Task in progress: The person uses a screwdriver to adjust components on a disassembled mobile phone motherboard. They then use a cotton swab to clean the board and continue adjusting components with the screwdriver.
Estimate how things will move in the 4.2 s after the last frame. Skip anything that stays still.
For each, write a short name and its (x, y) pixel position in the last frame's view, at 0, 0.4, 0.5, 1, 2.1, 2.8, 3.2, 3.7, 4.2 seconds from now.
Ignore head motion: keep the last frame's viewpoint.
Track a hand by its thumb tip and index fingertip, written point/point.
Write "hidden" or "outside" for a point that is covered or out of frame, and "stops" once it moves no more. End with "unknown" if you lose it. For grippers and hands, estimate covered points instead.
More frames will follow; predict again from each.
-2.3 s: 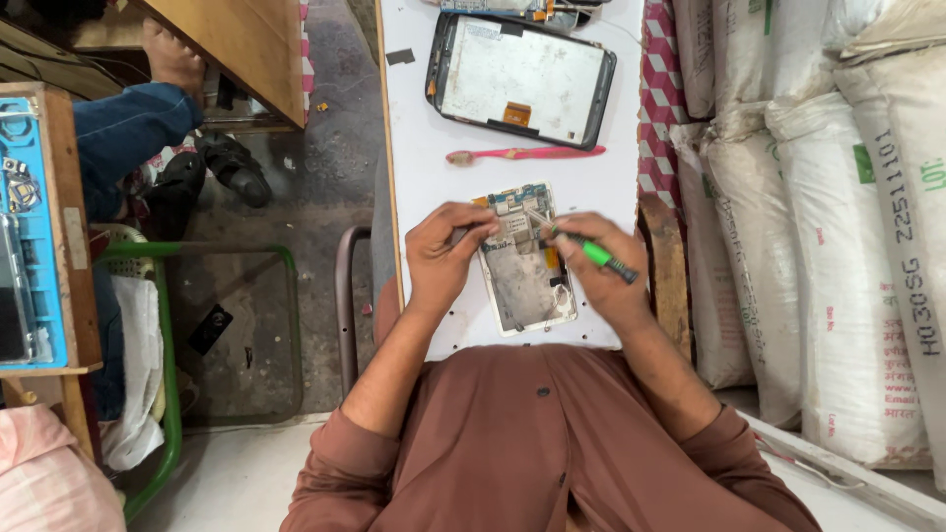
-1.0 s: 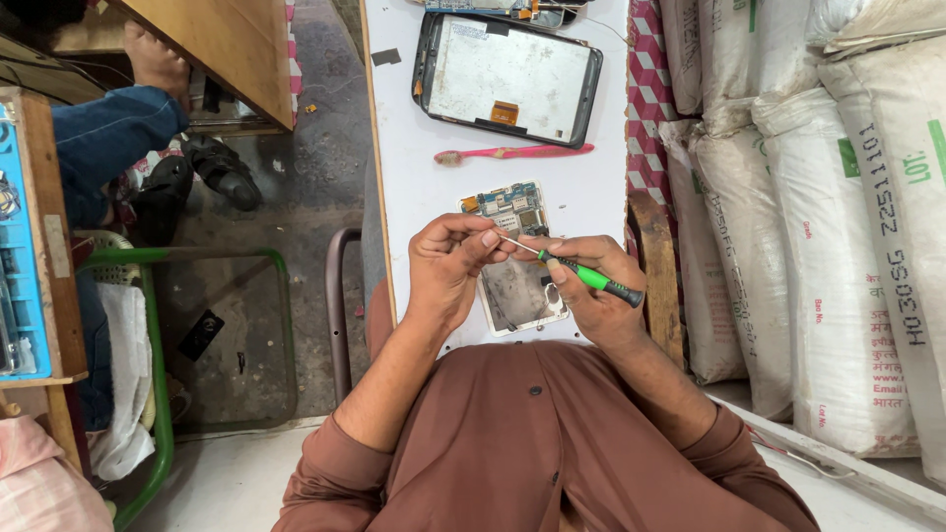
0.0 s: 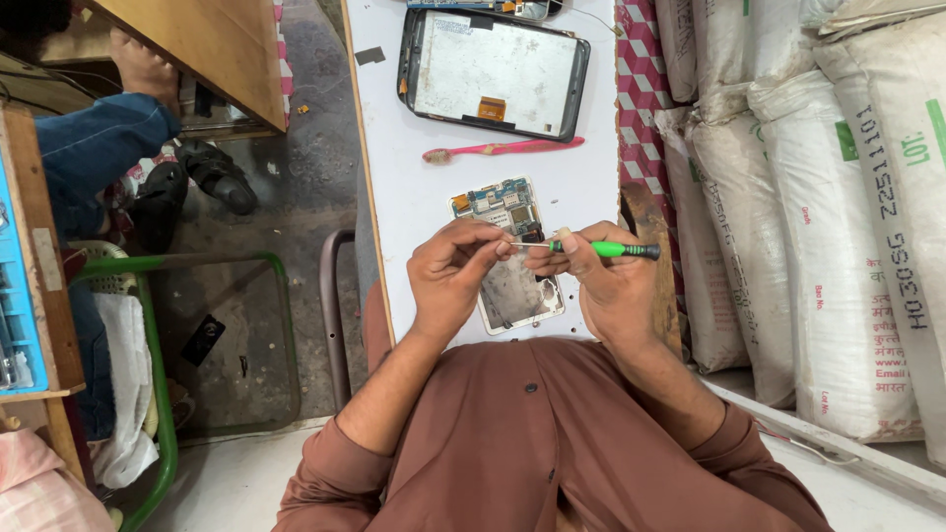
green and black precision screwdriver: (603, 248) (600, 255) (597, 263) (601, 277) (580, 293) (506, 317) stops
left hand: (499, 246)/(497, 235) (501, 244)/(499, 233) (499, 250)/(497, 235) (506, 268)/(505, 264) (490, 282)/(494, 280) (427, 281)/(431, 281) stops
right hand: (570, 240)/(559, 248) (568, 250)/(572, 239) (564, 256)/(570, 249) (568, 271)/(572, 265) (539, 298)/(542, 287) (503, 268)/(511, 176) (497, 252)/(503, 179) (496, 253)/(495, 186) (474, 256)/(468, 224)

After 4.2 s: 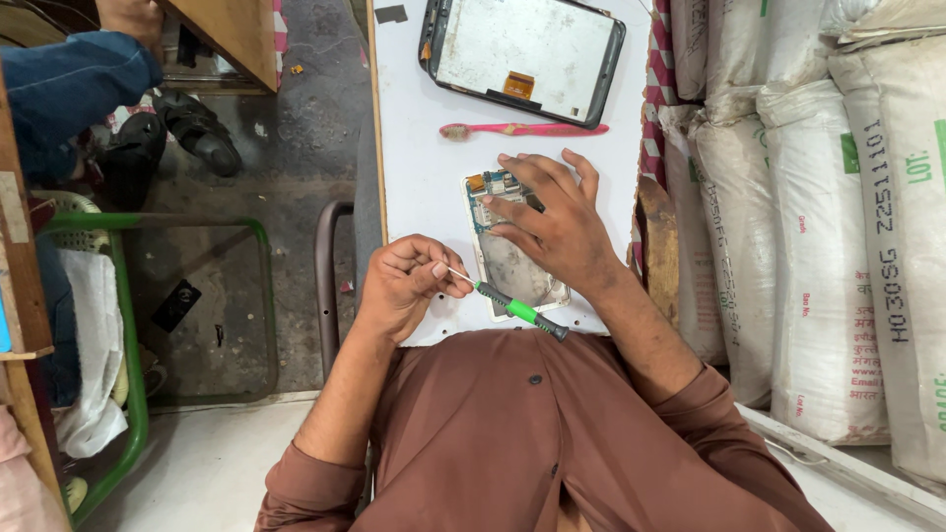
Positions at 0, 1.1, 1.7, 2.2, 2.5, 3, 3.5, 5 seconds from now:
green and black precision screwdriver: (519, 309) (518, 313) (519, 311) (519, 311) (518, 309) (518, 313) (519, 311) (577, 238)
left hand: (441, 262)/(443, 263) (439, 263)/(443, 263) (439, 262)/(443, 261) (439, 260)/(443, 260) (439, 261)/(443, 261) (440, 262)/(441, 262) (441, 260)/(443, 261) (490, 206)/(495, 209)
right hand: (490, 240)/(487, 206) (490, 237)/(487, 205) (488, 244)/(484, 210) (482, 252)/(482, 214) (481, 245)/(482, 214) (488, 245)/(487, 213) (493, 246)/(488, 209) (499, 260)/(492, 227)

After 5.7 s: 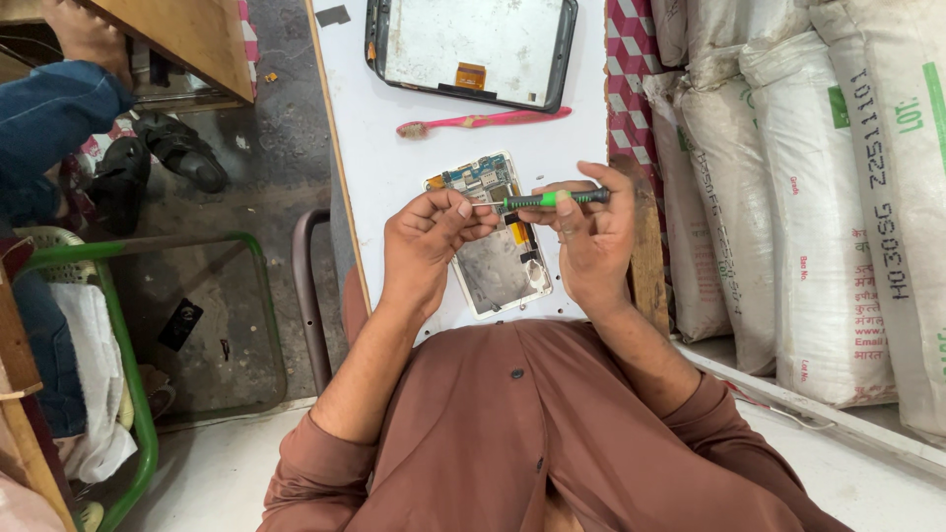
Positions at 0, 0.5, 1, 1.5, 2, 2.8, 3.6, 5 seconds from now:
green and black precision screwdriver: (553, 199) (596, 208) (605, 213) (592, 214) (561, 165) (535, 149) (512, 143) (501, 138)
left hand: (464, 204)/(470, 207) (491, 226)/(498, 220) (496, 235)/(500, 224) (496, 228)/(490, 217) (503, 207)/(496, 167) (500, 208)/(488, 164) (497, 205)/(473, 126) (481, 218)/(432, 141)
right hand: (564, 201)/(581, 167) (584, 212)/(637, 159) (591, 218)/(649, 164) (575, 219)/(635, 167) (544, 172)/(584, 123) (517, 155)/(538, 101) (497, 160)/(500, 101) (484, 154)/(478, 106)

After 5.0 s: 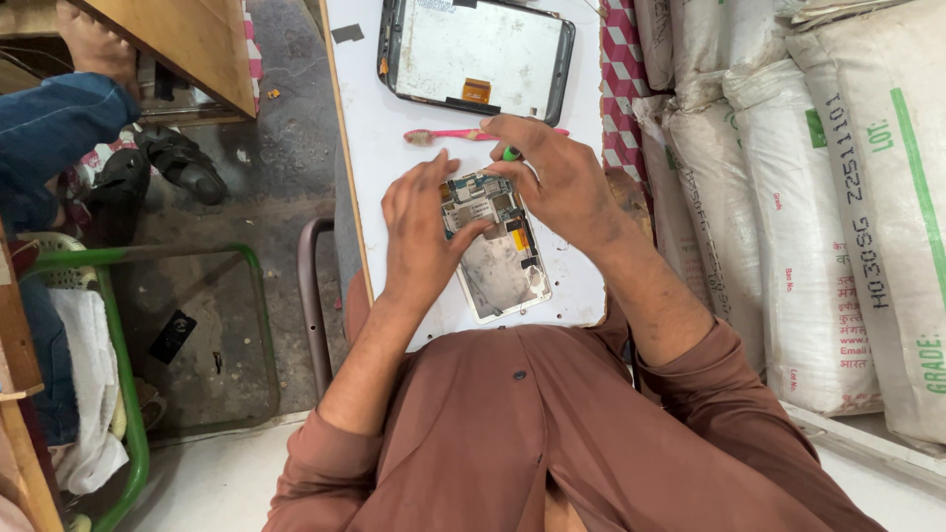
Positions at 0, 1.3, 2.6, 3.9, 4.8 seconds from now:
left hand: (488, 229)/(443, 154) (472, 240)/(458, 196) stops
right hand: (494, 167)/(491, 121) (489, 167)/(482, 121) (498, 178)/(483, 129) (478, 178)/(473, 129) (492, 172)/(480, 132)

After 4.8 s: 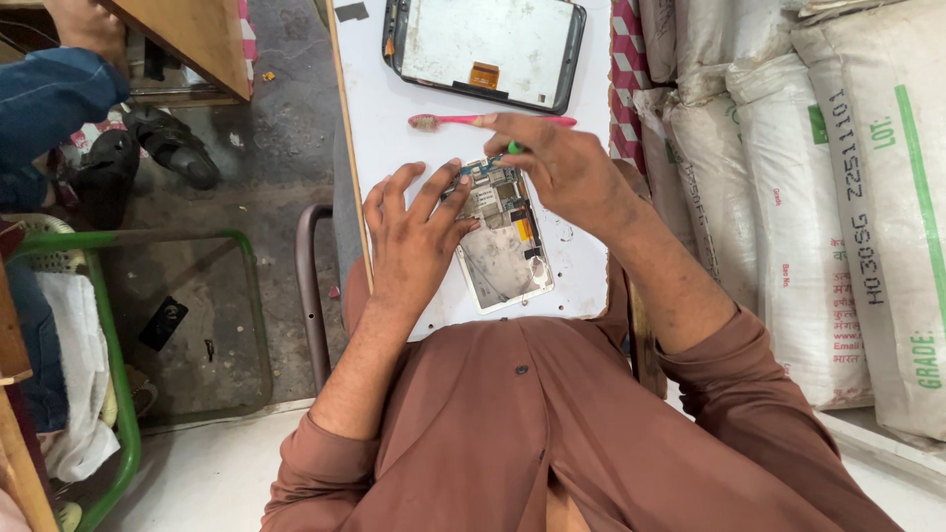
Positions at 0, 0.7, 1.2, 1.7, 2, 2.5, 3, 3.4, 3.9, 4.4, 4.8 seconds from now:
green and black precision screwdriver: (514, 148) (516, 148) hidden hidden hidden hidden hidden hidden (640, 99) (648, 170) (638, 170)
right hand: (503, 161)/(493, 119) (505, 170)/(504, 122) (555, 165)/(556, 159) (562, 164)/(562, 162) (544, 157)/(533, 153) (548, 165)/(550, 162) (547, 151)/(532, 133) (546, 170)/(544, 166) (616, 109)/(619, 87) (651, 165)/(642, 162) (655, 169)/(640, 152)

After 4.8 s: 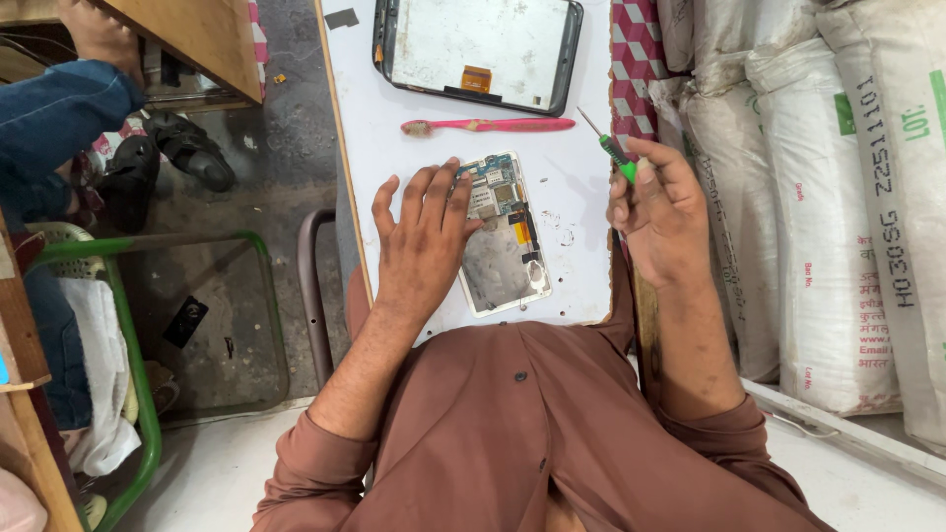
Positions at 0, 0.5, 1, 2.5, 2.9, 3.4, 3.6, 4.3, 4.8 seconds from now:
green and black precision screwdriver: (628, 170) (609, 182) (611, 178) (538, 144) (528, 145) (503, 147) (497, 153) stops
left hand: (478, 225)/(462, 179) (475, 228)/(465, 178) (470, 222)/(480, 183) stops
right hand: (645, 169)/(630, 151) (628, 181)/(613, 167) (632, 178)/(609, 166) (528, 152)/(559, 108) (517, 154)/(539, 111) (510, 160)/(490, 120) (511, 158)/(479, 129) (499, 155)/(486, 124) (480, 157)/(489, 123)

